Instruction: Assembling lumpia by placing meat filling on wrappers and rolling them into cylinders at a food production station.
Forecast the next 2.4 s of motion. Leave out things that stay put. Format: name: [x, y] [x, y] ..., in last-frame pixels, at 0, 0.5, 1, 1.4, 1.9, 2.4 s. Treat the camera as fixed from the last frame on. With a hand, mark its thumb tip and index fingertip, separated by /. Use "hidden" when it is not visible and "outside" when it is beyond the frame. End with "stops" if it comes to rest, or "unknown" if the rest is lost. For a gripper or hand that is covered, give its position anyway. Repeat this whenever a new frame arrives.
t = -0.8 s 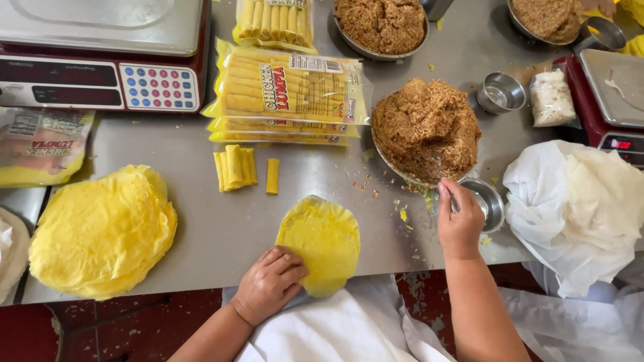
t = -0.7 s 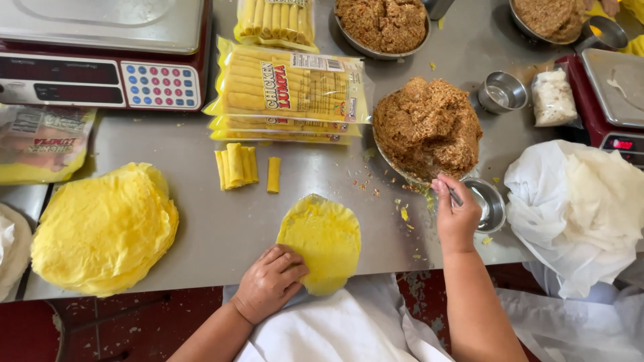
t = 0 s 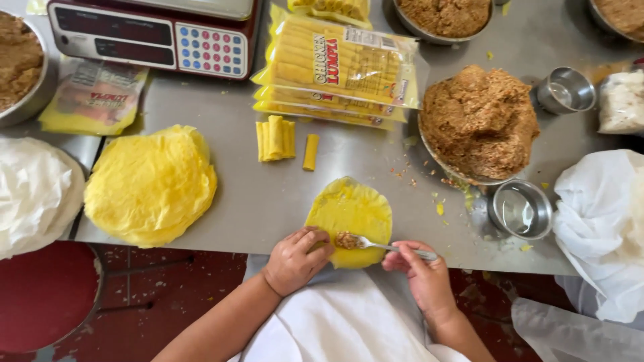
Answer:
metal fork: [388, 247] [391, 241] [422, 228] [479, 186] [481, 191] [481, 191]
single yellow lumpia wrapper: [349, 222] [348, 221] [348, 223] [358, 212] [352, 209] [352, 209]
left hand: [330, 251]/[329, 249] [327, 251]/[326, 250] [326, 252]/[329, 249] [343, 231]/[344, 223] [334, 238]/[338, 233] [319, 227]/[325, 223]
right hand: [402, 250]/[395, 244] [411, 241]/[404, 238] [425, 230]/[418, 223] [469, 187]/[481, 177] [354, 247]/[355, 235] [372, 244]/[370, 229]

